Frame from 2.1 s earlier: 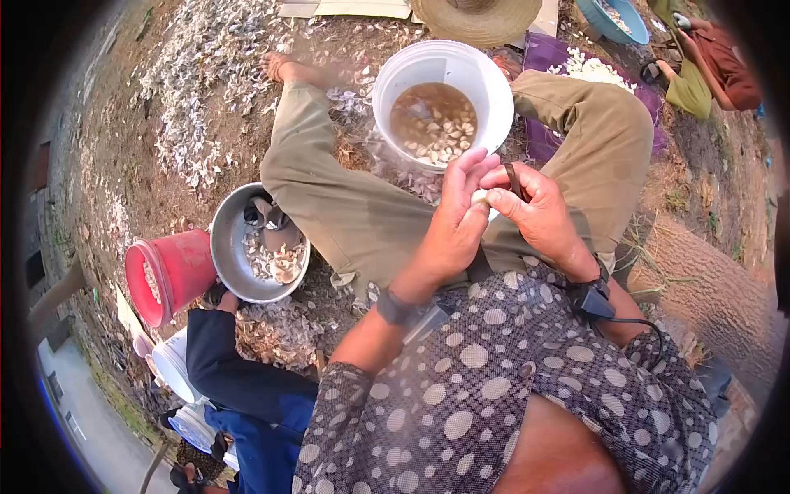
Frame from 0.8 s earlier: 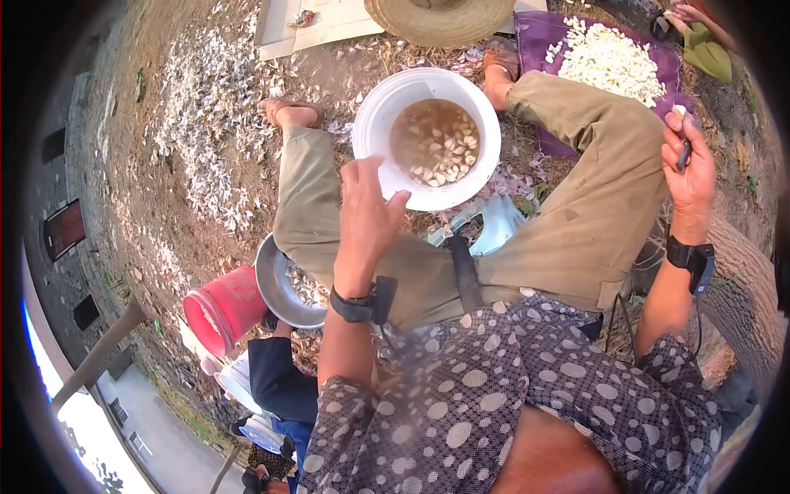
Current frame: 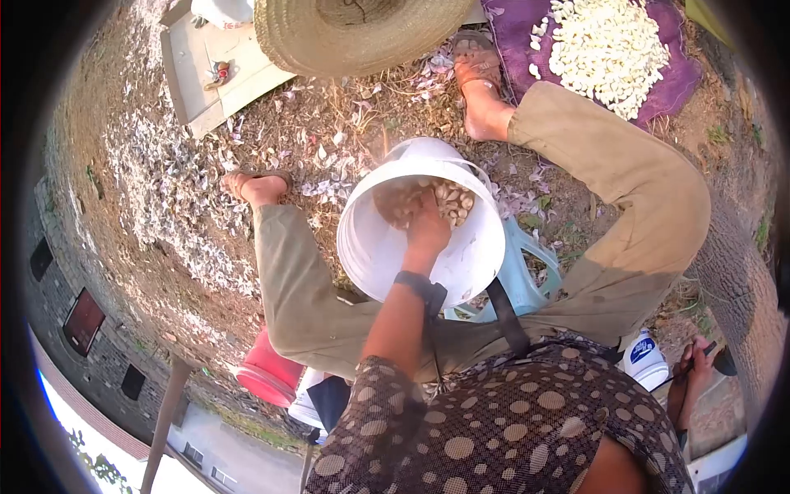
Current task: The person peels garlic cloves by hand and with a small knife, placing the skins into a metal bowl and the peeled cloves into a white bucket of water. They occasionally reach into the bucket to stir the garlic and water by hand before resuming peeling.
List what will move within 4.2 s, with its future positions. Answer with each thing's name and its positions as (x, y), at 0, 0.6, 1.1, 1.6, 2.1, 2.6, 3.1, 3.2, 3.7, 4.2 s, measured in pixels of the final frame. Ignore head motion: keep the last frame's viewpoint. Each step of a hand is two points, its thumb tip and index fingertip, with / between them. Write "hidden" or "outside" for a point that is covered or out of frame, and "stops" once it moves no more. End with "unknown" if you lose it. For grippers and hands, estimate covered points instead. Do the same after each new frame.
small dark knife: (701, 354) (704, 318) (598, 375) (514, 384) (490, 406) (489, 387) (486, 376) (490, 376) (494, 391) (490, 383)
handful of garlic cloves: hidden hidden (412, 324) (447, 377) (453, 400) (449, 378) (441, 380) (451, 377) (454, 389) (448, 371)
left hand: (440, 219)/(428, 188) (437, 190)/(432, 187) (403, 329)/(404, 310) (443, 384)/(444, 368) (452, 405)/(461, 395) (452, 378)/(459, 376) (445, 383)/(455, 376) (460, 382)/(467, 373) (463, 389)/(462, 388) (459, 370)/(462, 371)
right hand: (700, 345)/(697, 339) (716, 291)/(712, 280) (581, 369)/(568, 363) (491, 386)/(486, 380) (473, 406)/(468, 403) (471, 390)/(474, 381) (466, 379)/(469, 369) (471, 379)/(475, 369) (478, 397)/(482, 390) (470, 387)/(473, 379)

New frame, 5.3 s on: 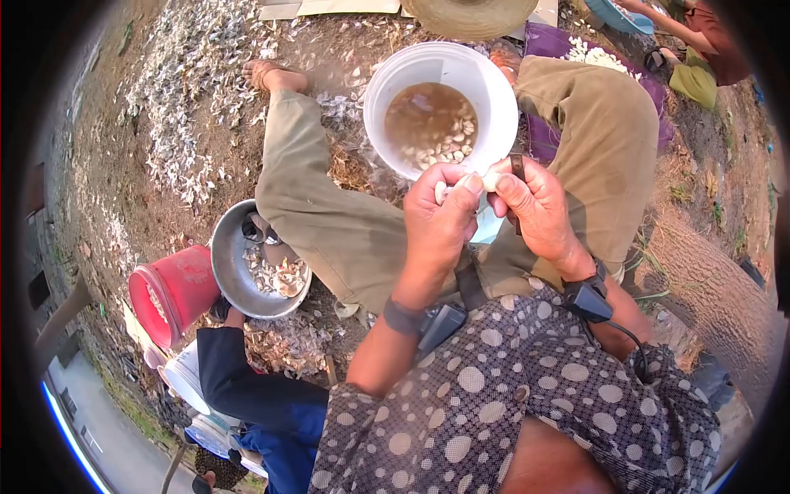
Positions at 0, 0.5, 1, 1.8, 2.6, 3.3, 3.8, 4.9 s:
small dark knife: (517, 180) (550, 188) (542, 193) (661, 197) (571, 241) (714, 152) (698, 214) (533, 222)
handful of garlic cloves: (444, 193) (473, 204) (467, 209) (482, 190) (525, 233) (496, 206) hidden (486, 245)
garlic clove: (492, 180) (523, 192) (518, 204) (642, 185) (559, 224) (700, 131) hidden hidden
left hand: (473, 179)/(472, 182) (505, 189)/(502, 187) (494, 190)/(493, 195) (483, 185)/(492, 192) (542, 224)/(540, 223) (504, 205)/(497, 213) (509, 208)/(511, 219) (493, 242)/(505, 240)
right hand: (502, 177)/(489, 183) (527, 193)/(525, 174) (518, 205)/(513, 189) (646, 194)/(640, 184) (566, 236)/(572, 224) (711, 143)/(707, 137) (704, 193)/(699, 183) (506, 235)/(514, 230)

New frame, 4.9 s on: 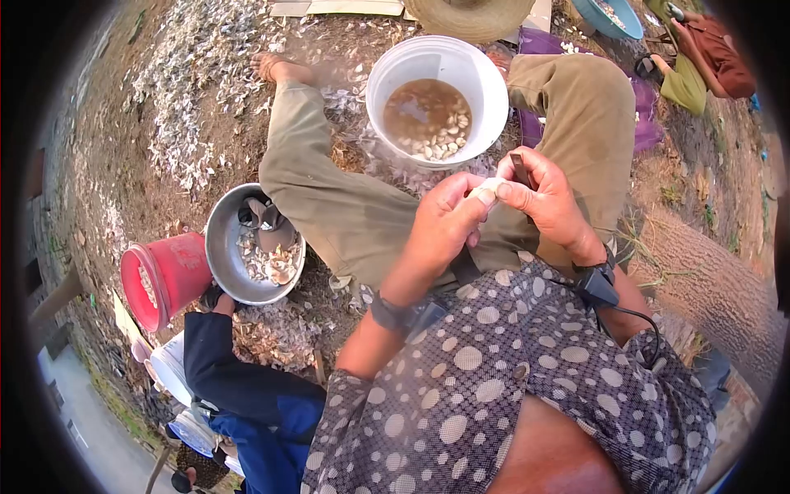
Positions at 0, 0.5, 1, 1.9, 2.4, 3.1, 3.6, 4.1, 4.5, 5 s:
small dark knife: (522, 173) (536, 183) (541, 183) (524, 181) (529, 190) (561, 180) (708, 137) (684, 180) (605, 168) (531, 193)
handful of garlic cloves: (479, 198) (493, 202) (500, 197) (470, 193) (473, 205) (505, 189) (509, 179) (509, 180) (473, 172) (468, 173)
garlic clove: (492, 188) (506, 191) (514, 181) (494, 174) (494, 189) (537, 181) (702, 114) hidden hidden hidden
left hand: (485, 193)/(496, 196) (497, 194)/(502, 207) (506, 192)/(505, 204) (488, 188)/(483, 185) (490, 200)/(487, 198) (512, 197)/(508, 194) (513, 184)/(515, 187) (509, 182)/(510, 187) (474, 167)/(479, 174) (468, 180)/(484, 173)
right hand: (497, 184)/(504, 183) (513, 192)/(509, 181) (523, 178)/(518, 186) (506, 166)/(492, 159) (506, 186)/(491, 182) (539, 178)/(538, 174) (707, 117)/(701, 121) (689, 159)/(684, 166) (595, 155)/(594, 168) (503, 195)/(511, 192)

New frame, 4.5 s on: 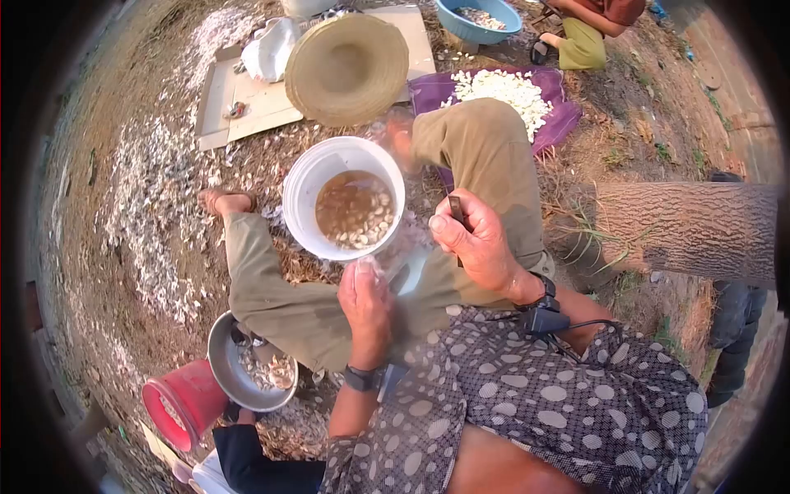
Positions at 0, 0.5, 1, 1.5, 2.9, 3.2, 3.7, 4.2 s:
small dark knife: (458, 220) (409, 269) (404, 278) (417, 255) (591, 121) (590, 173) (513, 200) (393, 277)
handful of garlic cloves: (368, 266) (359, 272) (362, 274) (366, 266) (402, 265) (389, 264) (372, 273) hidden
garlic clove: hidden (371, 279) (379, 280) (394, 249) hidden hidden hidden hidden
left hand: (366, 262)/(374, 264) (359, 278)/(371, 266) (360, 274)/(371, 272) (367, 271)/(372, 272) (397, 270)/(398, 261) (391, 273)/(387, 272) (345, 266)/(376, 266) (336, 283)/(365, 252)
right hand: (441, 215)/(449, 224) (388, 280)/(395, 274) (391, 281)/(389, 272) (404, 241)/(398, 246) (596, 90)/(588, 98) (593, 148)/(589, 150) (502, 181)/(496, 176) (376, 285)/(376, 267)

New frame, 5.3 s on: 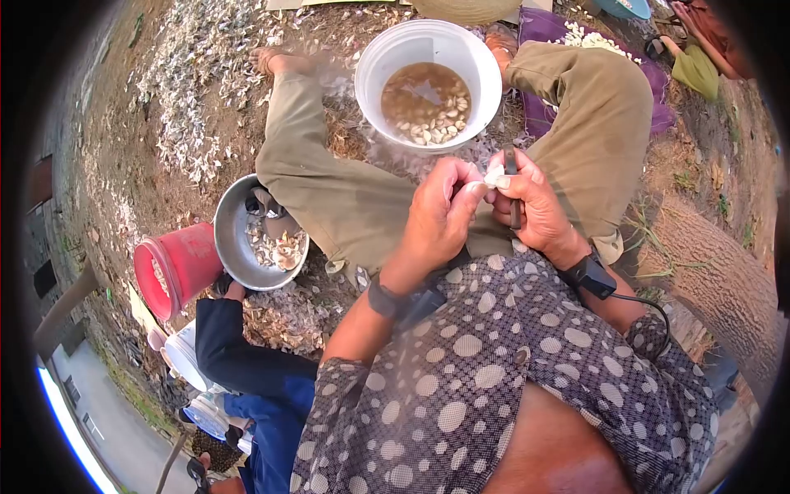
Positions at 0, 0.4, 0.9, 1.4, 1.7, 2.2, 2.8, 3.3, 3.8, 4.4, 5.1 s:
small dark knife: (512, 188) (525, 180) (521, 182) (529, 188) (528, 190) (634, 160) (716, 159) (656, 252) (652, 164) (621, 140) (620, 129)
garlic clove: (495, 177) (507, 159) (504, 173) (514, 181) (512, 193) (616, 147) hidden hidden hidden hidden hidden
left hand: (479, 185)/(476, 184) (468, 196)/(461, 184) (492, 183)/(489, 186) (499, 188)/(494, 175) (493, 187)/(489, 186) (470, 185)/(472, 173) (440, 124)/(433, 127) (448, 71)/(449, 63) (441, 107)/(444, 106) (451, 100)/(451, 93) (424, 103)/(426, 98)
right hand: (501, 175)/(499, 171) (524, 159)/(503, 155) (514, 173)/(498, 169) (525, 180)/(508, 175) (526, 194)/(508, 183) (623, 155)/(623, 138) (720, 140)/(717, 137) (666, 235)/(655, 247) (654, 158)/(644, 176) (617, 140)/(609, 149) (621, 127)/(611, 132)

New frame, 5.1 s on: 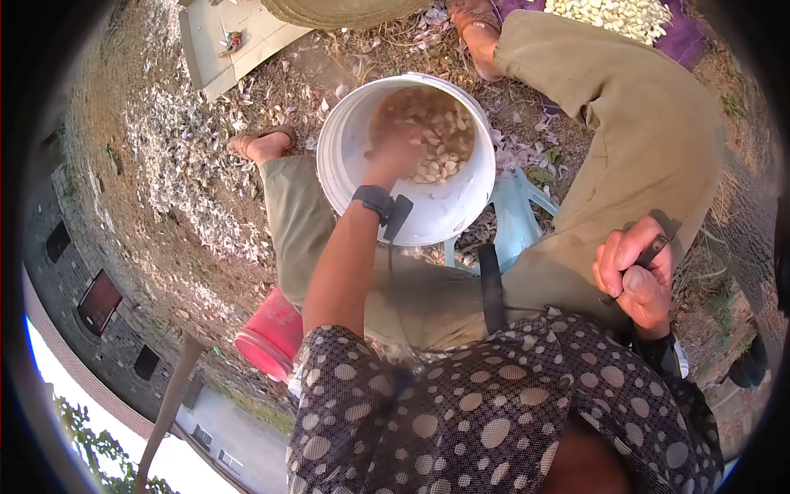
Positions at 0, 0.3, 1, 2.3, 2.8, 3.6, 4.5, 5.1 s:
small dark knife: (639, 263) (629, 307) (560, 330) (485, 328) (490, 339) (524, 309) (509, 336) (488, 360)
handful of garlic cloves: hidden (392, 164) (392, 198) (438, 326) (430, 338) hidden (412, 352) (425, 366)
left hand: (416, 147)/(416, 136) (397, 166)/(395, 161) (395, 193)/(396, 194) (414, 337)/(423, 311) (435, 344)/(442, 327) outside (441, 351)/(431, 343) (445, 370)/(441, 364)
right hand: (636, 277)/(628, 258) (629, 315)/(618, 292) (550, 331)/(546, 316) (460, 330)/(465, 318) (463, 335)/(466, 327) (507, 301)/(500, 292) (489, 338)/(485, 315) (467, 363)/(467, 357)

